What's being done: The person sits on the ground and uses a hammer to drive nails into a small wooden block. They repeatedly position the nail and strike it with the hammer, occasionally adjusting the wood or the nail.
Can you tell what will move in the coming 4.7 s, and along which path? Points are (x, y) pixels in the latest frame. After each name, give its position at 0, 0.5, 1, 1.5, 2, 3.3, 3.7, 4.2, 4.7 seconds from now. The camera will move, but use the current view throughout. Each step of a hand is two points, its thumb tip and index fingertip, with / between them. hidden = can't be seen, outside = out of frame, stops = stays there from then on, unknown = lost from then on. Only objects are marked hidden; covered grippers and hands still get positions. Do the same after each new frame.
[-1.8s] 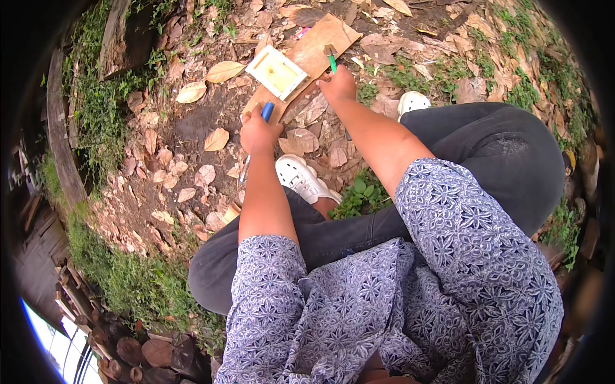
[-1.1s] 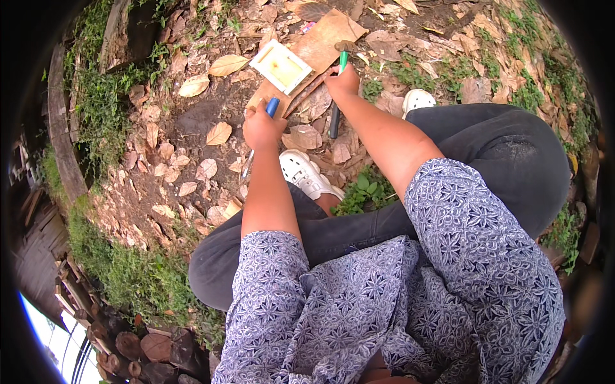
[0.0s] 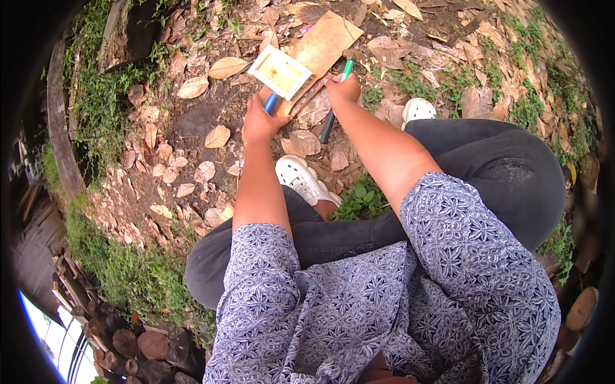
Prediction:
green and black claw hammer: (339, 94) (346, 90) (374, 5) (524, 65) (504, 54) (469, 48) (461, 56) (485, 65) (487, 74)
blue-handled chisel: (259, 125) (263, 122) (281, 109) (280, 109) (282, 113) (272, 114) (263, 82) (269, 76) (269, 79)
small pale wooden block: (280, 72) (280, 72) (277, 69) (275, 70) (276, 75) (271, 77) (270, 90) stops
left hand: (288, 119)/(256, 94) (293, 115)/(255, 92) (297, 97)/(290, 75) (290, 99)/(292, 83) (296, 98)/(291, 90) (282, 94)/(273, 89) (267, 56)/(268, 69) (274, 51)/(274, 60) (274, 54)/(277, 66)
right hand: (325, 79)/(336, 78) (327, 72)/(341, 74) outside outside/(484, 12) outside/(462, 8) outside/(431, 16) outside/(416, 17) (435, 6)/(445, 24) (435, 12)/(439, 26)

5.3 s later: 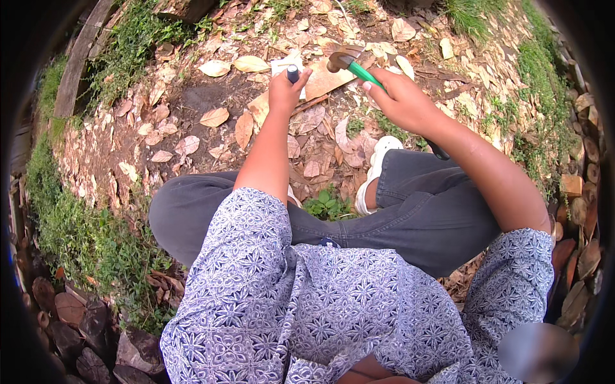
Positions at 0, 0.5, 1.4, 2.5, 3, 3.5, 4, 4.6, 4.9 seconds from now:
green and black claw hammer: (384, 93) (338, 77) (326, 66) (322, 69) (337, 94) (334, 86) (338, 81) (333, 85) (333, 87)
blue-handled chisel: (292, 80) (292, 82) (291, 79) (296, 83) (298, 83) (296, 90) (280, 82) (285, 84) (286, 84)
left hand: (311, 72)/(300, 82) (310, 77)/(299, 84) (310, 78)/(295, 83) (312, 83)/(297, 85) (315, 82)/(303, 85) (314, 91)/(305, 95) (295, 71)/(286, 79) (305, 80)/(292, 89) (304, 81)/(292, 89)
right hand: (367, 85)/(365, 82) (316, 59)/(316, 54) (310, 55)/(313, 60) (305, 60)/(309, 65) (319, 87)/(324, 91) (304, 66)/(305, 74) (306, 58)/(305, 66) (301, 64)/(302, 71) (300, 68)/(301, 74)

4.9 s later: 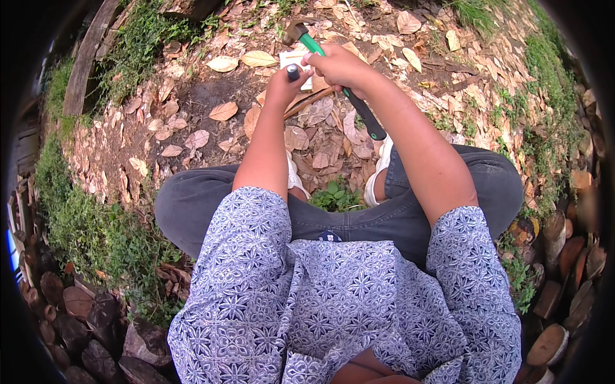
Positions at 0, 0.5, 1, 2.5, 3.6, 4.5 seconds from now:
green and black claw hammer: (338, 77) (338, 77) (337, 82) (303, 66) (335, 71) (343, 57)
right hand: (305, 59)/(307, 65) (305, 61)/(305, 68) (306, 66)/(308, 74) (280, 53)/(279, 45) (311, 47)/(308, 46) (317, 21)/(316, 32)

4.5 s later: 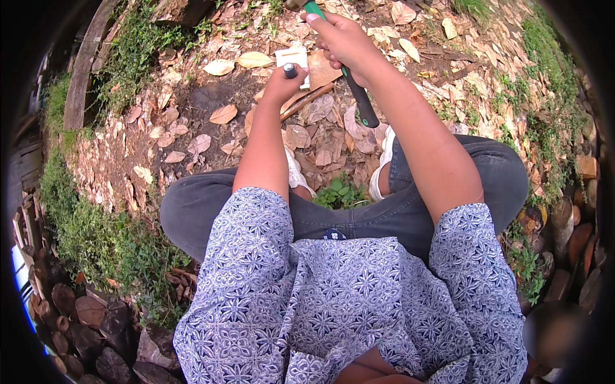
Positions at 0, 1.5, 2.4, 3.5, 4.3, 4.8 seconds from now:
green and black claw hammer: (336, 53) (314, 84) (340, 80) (335, 78) (325, 99) (350, 88)
blue-handled chisel: (290, 74) (290, 80) (281, 76) (289, 80) (289, 80) (280, 81)
left hand: (309, 70)/(301, 80) (306, 76)/(302, 81) (293, 65)/(290, 76) (305, 75)/(297, 85) (303, 74)/(301, 81) (294, 71)/(297, 82)
right hand: (306, 18)/(307, 29) (289, 69)/(286, 64) (314, 51)/(310, 55) (312, 42)/(305, 49) (300, 85)/(303, 81) (329, 62)/(328, 64)

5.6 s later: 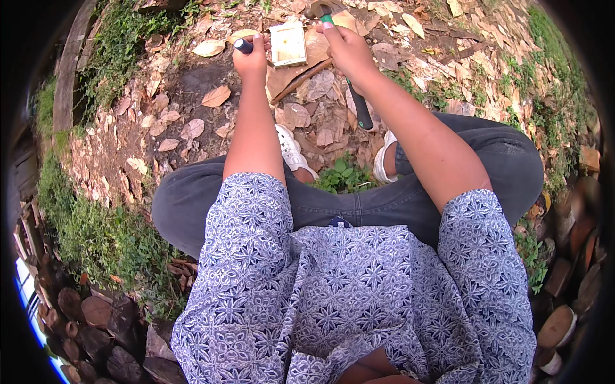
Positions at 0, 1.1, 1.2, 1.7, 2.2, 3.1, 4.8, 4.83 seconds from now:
green and black claw hammer: (344, 60) (342, 66) (342, 66) (349, 67) (353, 69) (341, 65) (339, 74) (339, 74)
blue-handled chisel: (252, 52) (279, 42) (279, 38) (296, 36) (290, 37) (280, 45) stops
small pale wooden block: (287, 44) (287, 44) (287, 44) (293, 38) (302, 45) (299, 42) (285, 37) (285, 37)
left hand: (258, 35)/(259, 36) (292, 28)/(293, 39) (293, 25)/(293, 36) (313, 25)/(311, 36) (303, 21)/(304, 33) (293, 27)/(292, 39) (299, 37)/(295, 51) (300, 38)/(295, 52)
right hand: (326, 26)/(319, 30) (327, 28)/(318, 33) (325, 29)/(318, 34) (337, 31)/(328, 41) (339, 31)/(331, 45) (326, 28)/(319, 42) (315, 44)/(315, 55) (315, 44)/(315, 55)

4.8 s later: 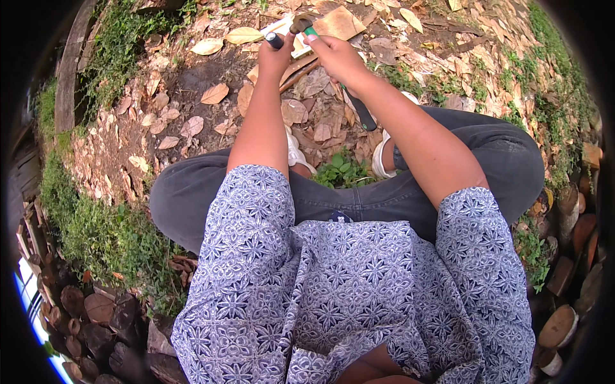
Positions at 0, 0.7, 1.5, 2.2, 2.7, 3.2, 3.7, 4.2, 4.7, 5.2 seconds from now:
green and black claw hammer: (334, 69) (292, 23) (314, 53) (304, 37) (310, 41) (316, 42) (350, 36) (363, 34) (359, 51) (354, 77)
blue-handled chisel: (277, 44) (283, 41) (287, 44) (281, 46) (284, 44) (284, 40) (328, 84) (290, 45) (290, 68) (306, 67)
left hand: (295, 34)/(291, 48) (299, 35)/(296, 43) (299, 39)/(299, 42) (299, 41)/(296, 48) (299, 40)/(299, 44) (298, 36)/(298, 44) (338, 77)/(329, 79) (309, 37)/(305, 48) (295, 45)/(295, 57) (293, 51)/(307, 59)
right hand: (309, 39)/(310, 51) (267, 14)/outside (286, 40)/(283, 28) (284, 29)/(288, 23) (286, 37)/(291, 32) (286, 38)/(293, 34) outside/(311, 7) outside/(327, 2) (331, 30)/(340, 38) (319, 81)/(331, 69)

